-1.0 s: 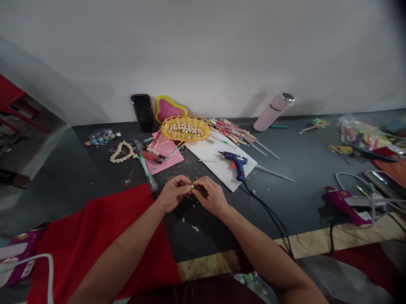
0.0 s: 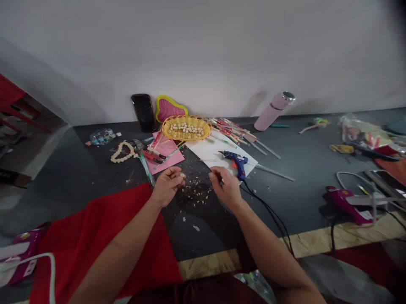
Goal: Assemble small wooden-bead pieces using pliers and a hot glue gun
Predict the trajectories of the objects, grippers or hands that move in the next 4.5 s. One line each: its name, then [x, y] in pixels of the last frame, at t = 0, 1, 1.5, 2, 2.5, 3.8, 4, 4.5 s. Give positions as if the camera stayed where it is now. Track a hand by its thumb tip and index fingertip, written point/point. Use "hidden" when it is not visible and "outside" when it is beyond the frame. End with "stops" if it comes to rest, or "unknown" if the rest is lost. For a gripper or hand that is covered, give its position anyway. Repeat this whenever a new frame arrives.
blue hot glue gun: [237, 160] [238, 160] [245, 154] [218, 165] [210, 171] stops
right hand: [215, 174]/[214, 168] [236, 165]/[243, 168] [246, 157]/[241, 160] [220, 174]/[214, 173] [213, 180]/[207, 180] stops

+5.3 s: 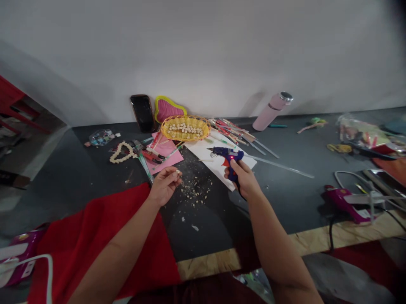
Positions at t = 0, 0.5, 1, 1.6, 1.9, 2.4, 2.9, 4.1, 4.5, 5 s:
small wooden-bead piece: [178, 171] [177, 171] [179, 171] [176, 168] [176, 169] [186, 175] [190, 179] stops
left hand: [177, 174]/[175, 170] [177, 173]/[174, 170] [177, 173]/[176, 169] [175, 170]/[173, 166] [175, 171]/[173, 167] [185, 177]/[184, 174] [188, 180]/[188, 177] stops
right hand: [231, 161]/[229, 163] [238, 162]/[242, 167] [202, 185]/[198, 183] [183, 192]/[187, 191] [183, 190]/[185, 191] [197, 180]/[194, 180] [195, 180]/[193, 181] [195, 183]/[193, 183] [195, 183]/[192, 183] [198, 183]/[195, 176]

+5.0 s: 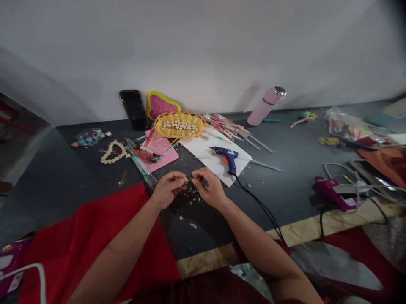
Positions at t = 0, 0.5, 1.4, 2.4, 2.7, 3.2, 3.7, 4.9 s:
blue hot glue gun: [228, 155] [228, 155] [228, 155] [228, 155] [227, 155] [228, 156] [238, 148] [203, 168]
small wooden-bead piece: [187, 180] [186, 183] [187, 183] [186, 183] [178, 176] [175, 173] [174, 172] [171, 170]
left hand: [185, 180]/[184, 176] [186, 183]/[185, 172] [187, 182]/[187, 185] [185, 180]/[184, 182] [178, 176]/[177, 179] [175, 174]/[175, 175] [174, 174]/[173, 176] [170, 171]/[169, 174]
right hand: [195, 181]/[191, 175] [190, 186]/[186, 181] [191, 185]/[187, 181] [197, 182]/[193, 173] [232, 158]/[234, 158] [230, 162]/[234, 167] [238, 152]/[231, 155] [205, 177]/[200, 178]

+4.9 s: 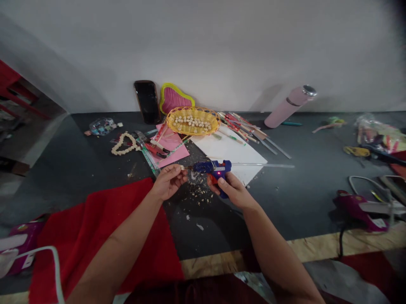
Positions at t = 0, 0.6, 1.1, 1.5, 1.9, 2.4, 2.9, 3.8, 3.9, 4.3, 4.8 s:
blue hot glue gun: [216, 169] [216, 168] [216, 169] [216, 169] [216, 169] [216, 170] [234, 158] [245, 159] stops
small wooden-bead piece: [182, 168] [183, 167] [183, 169] [183, 168] [183, 168] [183, 168] [181, 167] [181, 166] [182, 166] [185, 169] [196, 179]
left hand: [181, 169]/[180, 171] [182, 169]/[181, 172] [182, 169]/[181, 173] [182, 170]/[181, 173] [182, 169]/[182, 173] [181, 169]/[181, 172] [181, 168]/[180, 170] [181, 168]/[182, 168] [182, 168]/[182, 169] [185, 171]/[184, 172] [196, 180]/[196, 182]
right hand: [220, 179]/[213, 180] [220, 179]/[213, 181] [219, 179]/[215, 182] [220, 179]/[215, 182] [221, 179]/[214, 184] [221, 179]/[213, 184] [239, 163]/[231, 164] [224, 178]/[226, 180] [218, 181]/[223, 184] [220, 181]/[222, 182] [207, 185]/[204, 186]

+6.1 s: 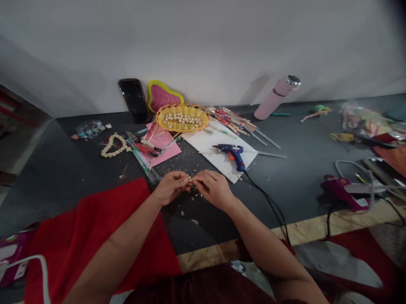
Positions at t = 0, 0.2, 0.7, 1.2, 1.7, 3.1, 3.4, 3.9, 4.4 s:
blue hot glue gun: [233, 152] [233, 152] [233, 152] [233, 152] [233, 152] [224, 149] [213, 160] [210, 163] [210, 164]
small wooden-bead piece: [190, 179] [190, 179] [185, 174] [190, 181] [190, 180] [177, 166] stops
left hand: [189, 179]/[189, 181] [189, 179]/[189, 181] [184, 174]/[183, 178] [190, 180]/[188, 184] [191, 181]/[190, 182] [177, 167]/[179, 169] stops
right hand: [196, 182]/[192, 182] [196, 182]/[192, 182] [220, 162]/[216, 159] [194, 186]/[189, 177] [192, 186]/[189, 179] [224, 164]/[219, 157] [217, 173]/[211, 169] [214, 176]/[209, 172] [214, 176]/[209, 172]

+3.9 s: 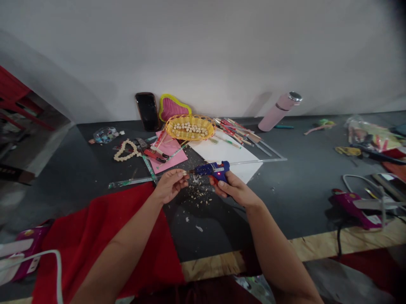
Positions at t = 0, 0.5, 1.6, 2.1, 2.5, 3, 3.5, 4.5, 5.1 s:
blue hot glue gun: [216, 171] [217, 171] [243, 158] [239, 161] stops
small wooden-bead piece: [185, 172] [185, 173] [185, 172] [187, 173] [187, 174] [197, 184] stops
left hand: [184, 173]/[185, 174] [184, 173]/[185, 174] [185, 172]/[186, 174] [185, 173]/[187, 175] [187, 175]/[188, 176] [196, 185]/[197, 186] stops
right hand: [220, 182]/[215, 179] [220, 183]/[215, 179] [242, 161]/[240, 167] [212, 188]/[210, 189] [205, 191]/[204, 193] [203, 187]/[199, 187] [204, 188]/[200, 188] [202, 191]/[200, 183] [204, 187]/[201, 184]

